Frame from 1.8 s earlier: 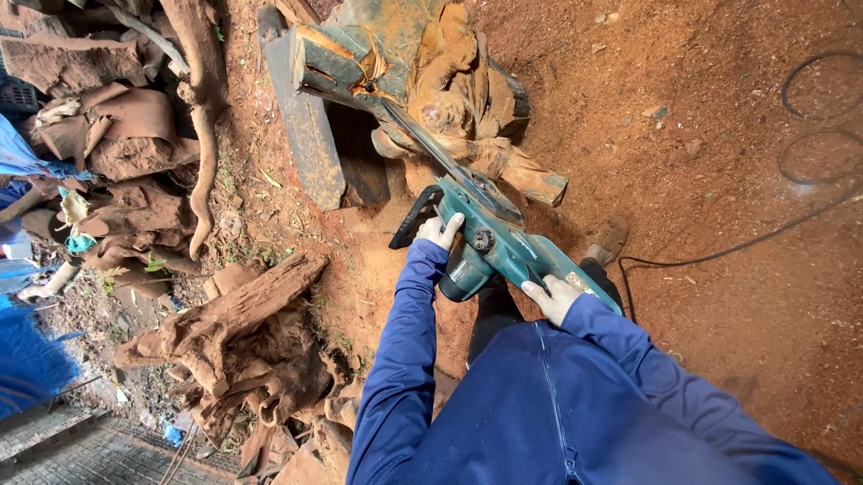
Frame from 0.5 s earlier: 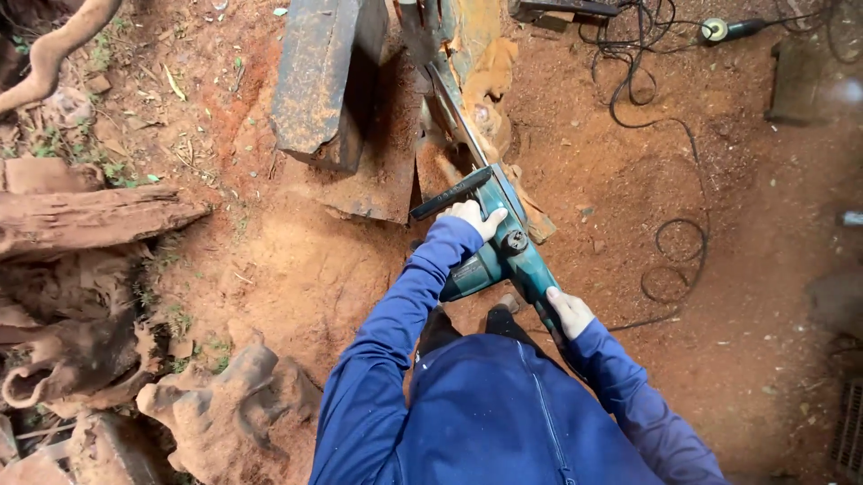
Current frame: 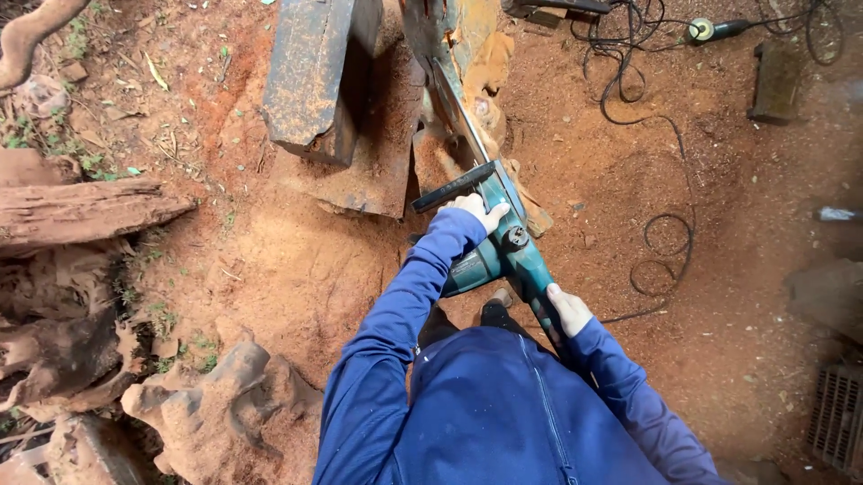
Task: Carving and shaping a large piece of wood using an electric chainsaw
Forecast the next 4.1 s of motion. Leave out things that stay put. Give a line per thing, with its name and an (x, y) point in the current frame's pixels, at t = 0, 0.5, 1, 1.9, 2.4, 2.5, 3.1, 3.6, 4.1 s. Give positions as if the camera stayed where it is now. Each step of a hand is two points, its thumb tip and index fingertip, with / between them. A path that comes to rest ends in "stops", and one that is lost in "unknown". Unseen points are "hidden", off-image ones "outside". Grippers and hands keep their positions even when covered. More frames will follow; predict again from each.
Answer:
teal electric chainsaw: (507, 218) (502, 225) (511, 238) (517, 249) (517, 248) (517, 248) (516, 249) (515, 245) (513, 239)
left hand: (508, 204)/(479, 212) (503, 210)/(479, 218) (516, 227)/(486, 231) (523, 240)/(493, 246) (523, 240)/(493, 247) (523, 239)/(493, 246) (523, 239)/(492, 247) (521, 237)/(493, 244) (516, 229)/(489, 235)
right hand: (549, 285)/(536, 316) (551, 293)/(539, 320) (549, 300)/(541, 321) (550, 310)/(539, 334) (553, 309)/(539, 332) (550, 309)/(540, 331) (548, 308)/(538, 330) (548, 307)/(536, 328) (546, 301)/(533, 324)

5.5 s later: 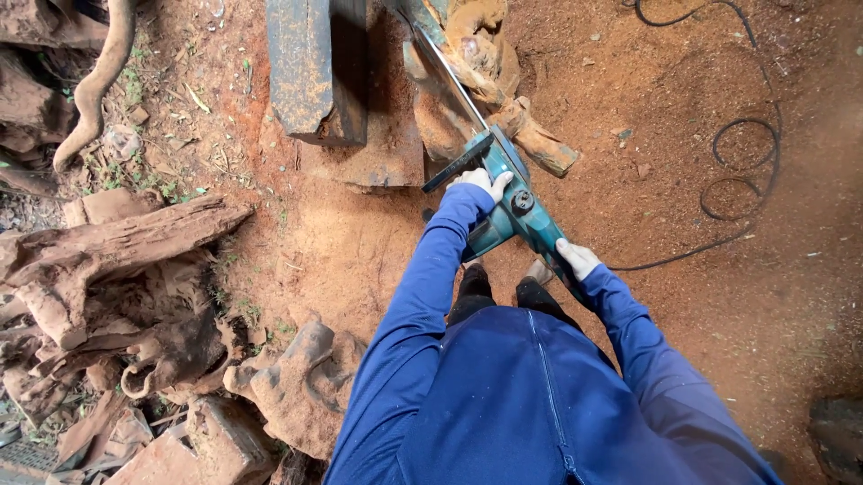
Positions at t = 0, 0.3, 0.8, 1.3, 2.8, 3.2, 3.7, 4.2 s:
teal electric chainsaw: (511, 183) (512, 186) (509, 184) (508, 183) (429, 218) (426, 215) (446, 241) (514, 224)
left hand: (509, 170)/(487, 186) (512, 175)/(489, 190) (509, 172)/(487, 187) (507, 172)/(485, 185) (418, 202)/(409, 203) (417, 198)/(407, 197) (438, 245)/(428, 231) (511, 223)/(484, 230)
right hand: (559, 237)/(552, 261) (557, 239)/(550, 263) (557, 237)/(551, 260) (553, 237)/(548, 260) (428, 293)/(444, 298) (421, 288)/(438, 292) (470, 320)/(494, 303) (561, 289)/(567, 292)

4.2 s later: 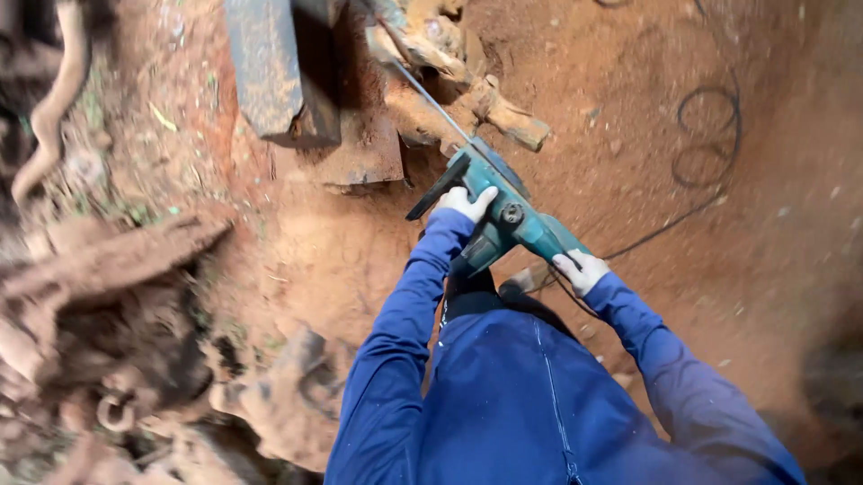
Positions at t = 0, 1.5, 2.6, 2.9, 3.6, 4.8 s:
teal electric chainsaw: (499, 195) (537, 168) (524, 177) (521, 177) (526, 181) (529, 187)
left hand: (496, 189)/(470, 203) (537, 155)/(512, 180) (521, 165)/(497, 188) (516, 166)/(492, 188) (521, 173)/(498, 194) (527, 180)/(504, 199)
right hand: (553, 257)/(559, 261) (601, 216)/(611, 229) (581, 231)/(591, 235) (578, 230)/(589, 241) (581, 234)/(592, 244) (584, 244)/(589, 241)

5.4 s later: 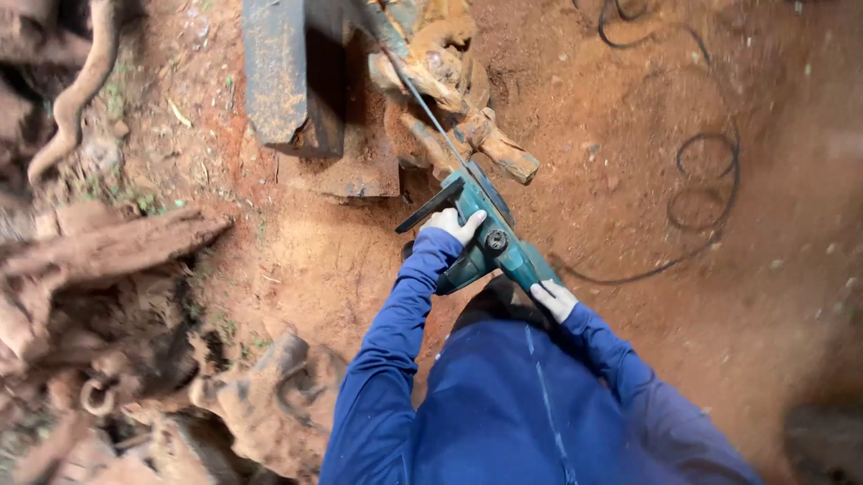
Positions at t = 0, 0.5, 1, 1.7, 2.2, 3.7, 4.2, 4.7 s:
teal electric chainsaw: (483, 221) (479, 213) (480, 206) (479, 209) (491, 218) (478, 251) (399, 245) (392, 247)
left hand: (484, 212)/(459, 226) (474, 204)/(454, 215) (461, 197)/(451, 211) (466, 200)/(453, 214) (475, 211)/(465, 226) (476, 246)/(454, 255) (388, 236)/(375, 239) (374, 231)/(366, 231)
right hand: (540, 315)/(535, 283) (529, 272)/(535, 294) (537, 267)/(542, 290) (530, 273)/(538, 297) (551, 284)/(563, 304) (521, 329)/(529, 325) (390, 329)/(414, 322) (366, 323)/(387, 332)

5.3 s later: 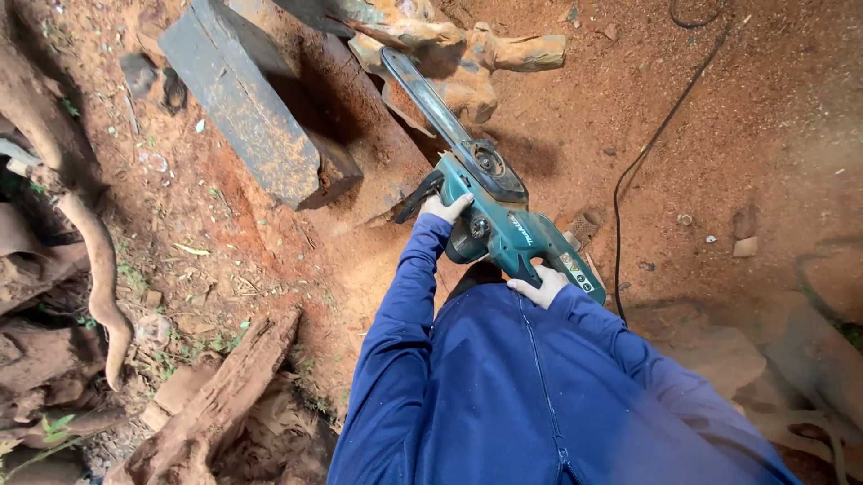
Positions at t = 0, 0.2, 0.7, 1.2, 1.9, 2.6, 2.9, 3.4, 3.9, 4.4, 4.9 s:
teal electric chainsaw: (480, 205) (482, 205) (485, 206) (488, 205) (521, 201) (613, 90) (595, 60) (601, 23) (593, 15) stops
left hand: (474, 197)/(452, 200) (475, 197)/(455, 201) (479, 198)/(459, 201) (481, 197)/(461, 201) (518, 195)/(492, 211) (623, 82)/(593, 116) (597, 51)/(575, 90) (597, 12)/(579, 56) (593, 4)/(574, 50) (588, 6)/(569, 50) (596, 7)/(576, 56)
right hand: (509, 282)/(528, 282) (509, 282)/(528, 282) (511, 284)/(533, 285) (513, 283)/(534, 284) (564, 273)/(577, 255) (709, 100)/(732, 105) (699, 58)/(725, 61) outside outside outside outside/(722, 6)

